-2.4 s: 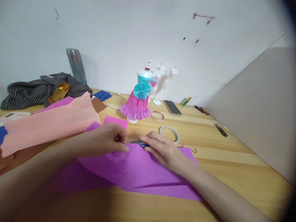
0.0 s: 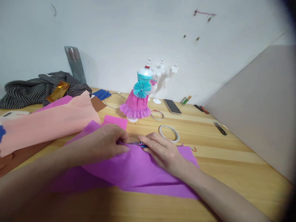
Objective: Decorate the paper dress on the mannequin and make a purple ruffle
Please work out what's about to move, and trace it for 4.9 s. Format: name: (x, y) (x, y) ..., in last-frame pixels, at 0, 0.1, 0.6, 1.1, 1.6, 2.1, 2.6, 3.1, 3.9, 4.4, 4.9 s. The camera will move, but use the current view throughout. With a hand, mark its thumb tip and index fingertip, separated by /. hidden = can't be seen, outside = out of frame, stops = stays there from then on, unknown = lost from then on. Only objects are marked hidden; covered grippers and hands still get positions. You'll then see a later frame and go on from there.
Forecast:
left hand: (123, 148)/(117, 150) (123, 148)/(116, 150) (122, 148)/(116, 150) (125, 146)/(116, 152) (124, 144)/(117, 149) (123, 147)/(115, 150) (122, 149)/(116, 151) (117, 147)/(114, 151) (118, 147)/(114, 151) stops

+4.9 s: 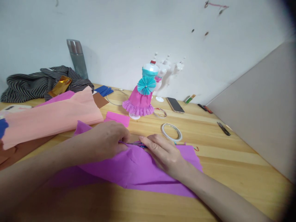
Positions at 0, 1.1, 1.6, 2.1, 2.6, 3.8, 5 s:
purple crepe paper sheet: (135, 168) (135, 167) (135, 167) (135, 167) hidden (118, 166) (122, 169)
blue-handled thread snips: (142, 145) (142, 145) (142, 145) (142, 145) (142, 145) (140, 141) (133, 141)
left hand: (121, 145)/(115, 148) (123, 146)/(116, 149) (124, 145)/(115, 147) (128, 146)/(121, 151) unknown
right hand: (148, 148)/(139, 137) (148, 147)/(139, 136) (148, 147)/(139, 137) (150, 148)/(141, 136) (151, 149)/(140, 137) (128, 145)/(141, 150) (123, 149)/(129, 150)

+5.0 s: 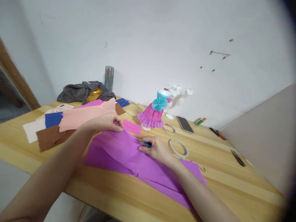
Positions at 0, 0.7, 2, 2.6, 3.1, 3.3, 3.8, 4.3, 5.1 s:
purple crepe paper sheet: (136, 162) (136, 157) (136, 157) (137, 157) (140, 160) (141, 162) (155, 167) (162, 160) (158, 158)
blue-handled thread snips: (146, 144) (151, 139) (152, 139) (150, 139) (146, 143) (144, 145) (165, 146) (180, 143) (176, 146)
left hand: (122, 131)/(121, 132) (119, 120)/(116, 122) (121, 121)/(117, 123) (119, 126)/(118, 127) (125, 133)/(124, 134) (127, 135)/(125, 135) (144, 139)/(140, 137) (147, 124)/(145, 124) (143, 122)/(150, 119)
right hand: (138, 148)/(142, 151) (143, 140)/(152, 145) (144, 140)/(150, 144) (143, 141)/(148, 145) (143, 146)/(148, 149) (141, 149)/(145, 152) (161, 150)/(165, 153) (174, 148)/(183, 151) (170, 148)/(177, 154)

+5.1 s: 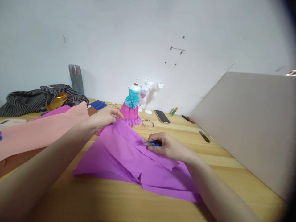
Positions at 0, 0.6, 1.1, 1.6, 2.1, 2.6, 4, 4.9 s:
purple crepe paper sheet: (135, 162) (138, 165) (138, 168) (138, 166) (138, 164) (138, 163) stops
blue-handled thread snips: (152, 143) (153, 140) (154, 137) (157, 138) (154, 136) (152, 136) (151, 135) (149, 135)
left hand: (116, 124)/(123, 120) (131, 140)/(129, 136) (130, 141)/(128, 140) (128, 141)/(128, 141) (131, 138)/(129, 137) stops
right hand: (147, 147)/(153, 151) (148, 145)/(155, 148) (151, 140)/(150, 140) (156, 141)/(153, 139) (153, 138)/(151, 137) (154, 139)/(149, 136) (153, 137)/(148, 134) (150, 138)/(146, 135)

